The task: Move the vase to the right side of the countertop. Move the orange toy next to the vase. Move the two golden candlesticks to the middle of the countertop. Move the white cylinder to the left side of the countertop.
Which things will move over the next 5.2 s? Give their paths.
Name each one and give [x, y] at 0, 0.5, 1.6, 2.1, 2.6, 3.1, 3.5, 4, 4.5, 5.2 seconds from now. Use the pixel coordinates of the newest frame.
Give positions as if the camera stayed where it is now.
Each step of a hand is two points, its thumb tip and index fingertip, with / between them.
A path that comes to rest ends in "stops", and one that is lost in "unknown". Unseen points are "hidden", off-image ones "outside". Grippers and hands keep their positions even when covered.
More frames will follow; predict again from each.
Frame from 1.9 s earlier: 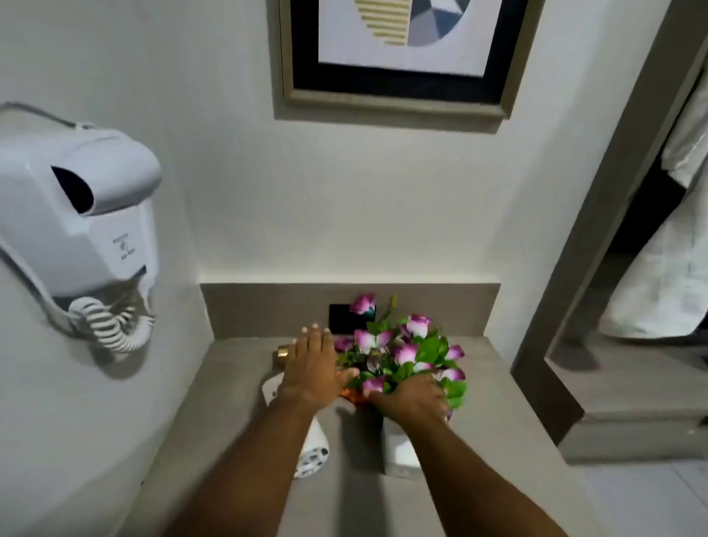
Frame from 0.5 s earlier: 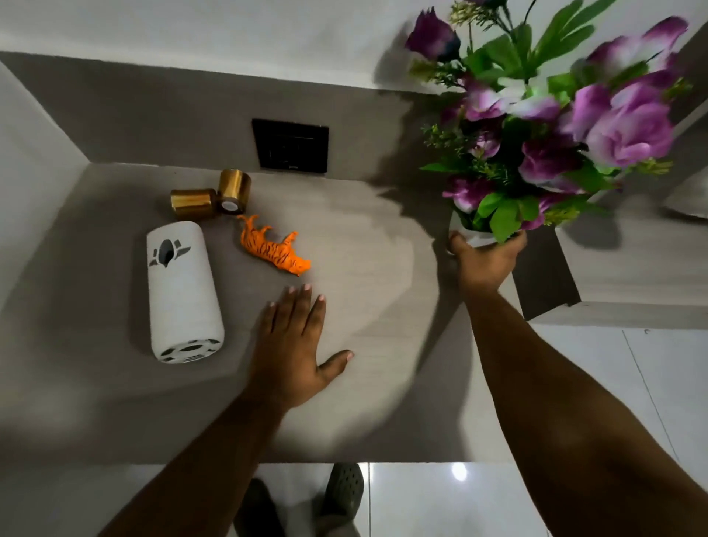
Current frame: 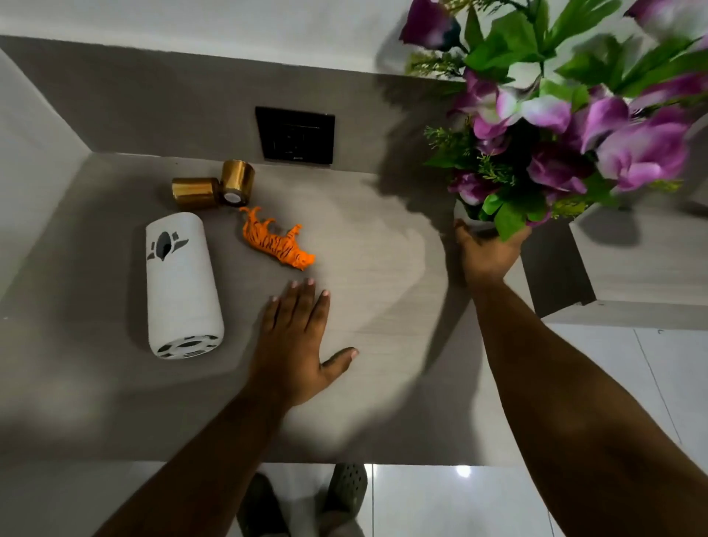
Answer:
orange toy tiger: [277, 244] [277, 244] [417, 217] stops
golden candle holder: [196, 193] [196, 193] [196, 193] [196, 193] [199, 193] [233, 193] [251, 199] [253, 173] stops
golden candle holder: [237, 183] [237, 183] [237, 183] [237, 183] [229, 178] [277, 191] [321, 186] [331, 178] stops
white cylindrical air freshener: [184, 287] [184, 287] [184, 287] [184, 287] [184, 287] [184, 287] [184, 287] [184, 287] [188, 287] [129, 214]
left hand: [352, 349]/[322, 296] [345, 353]/[319, 302] [344, 339]/[315, 286] [321, 291]/[300, 271] [189, 179]/[169, 204] [239, 170]/[225, 183] [264, 183]/[244, 180] [269, 182]/[238, 144] [203, 208]/[164, 202] [154, 203]/[117, 198]
right hand: [458, 223]/[504, 213] [324, 254]/[339, 240] [415, 198]/[413, 217] [361, 201]/[404, 209] [221, 164]/[243, 181] [256, 184]/[284, 194] [305, 187]/[331, 182] [314, 188]/[339, 174] [286, 246]/[325, 220] [246, 270]/[281, 232]

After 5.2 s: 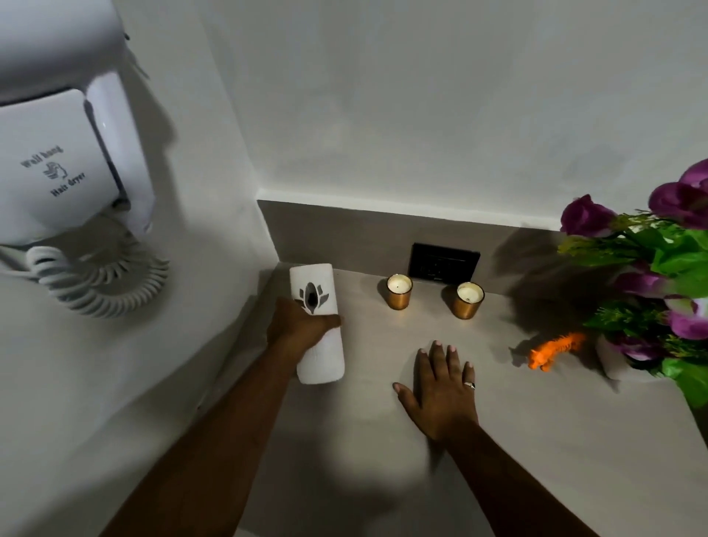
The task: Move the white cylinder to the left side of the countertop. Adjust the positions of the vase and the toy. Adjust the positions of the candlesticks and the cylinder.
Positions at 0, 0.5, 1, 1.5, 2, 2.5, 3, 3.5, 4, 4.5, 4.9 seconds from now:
white vase with purple flowers: [658, 304] [658, 304] [658, 304] [658, 304] outside outside outside outside stops
orange toy tiger: [555, 350] [555, 350] [555, 350] [555, 350] [555, 350] [555, 350] [555, 350] [555, 350] [547, 330] stops
golden candle holder: [468, 300] [468, 300] [468, 300] [468, 300] [468, 300] [468, 300] [468, 300] [468, 300] [468, 300] [468, 300] [483, 297]
white cylindrical air freshener: [317, 323] [290, 267] [281, 263] stops
left hand: [342, 320]/[310, 310] [313, 274]/[271, 258] [329, 316]/[281, 297] [428, 404]/[401, 352] [446, 394]/[412, 348] [452, 388]/[416, 350] [455, 383]/[416, 347] [452, 386]/[415, 351] [451, 384]/[416, 346] [420, 327]/[388, 300] [415, 287]/[394, 277]
right hand: [398, 380]/[424, 346] [392, 370]/[418, 337] [391, 369]/[419, 338] [536, 412]/[588, 406] [616, 350]/[651, 350] [617, 352]/[678, 355] [611, 339]/[671, 350] [574, 361]/[580, 369] [535, 320]/[529, 344] [465, 300]/[502, 290] [470, 299]/[490, 297]

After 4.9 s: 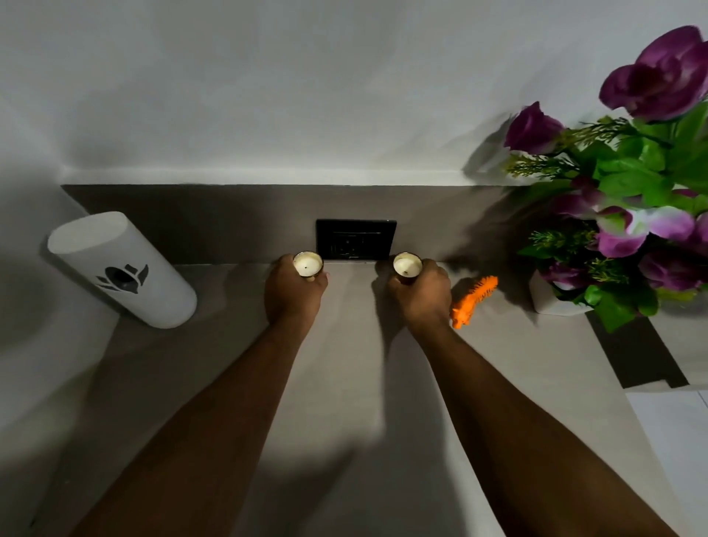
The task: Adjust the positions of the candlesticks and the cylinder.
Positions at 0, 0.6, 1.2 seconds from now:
white cylindrical air freshener: [126, 271] [126, 271] [127, 255]
left hand: [328, 273]/[301, 263] [309, 378]/[283, 345] [187, 285]/[120, 286]
right hand: [393, 275]/[413, 268] [339, 376]/[369, 339] [324, 378]/[358, 327]

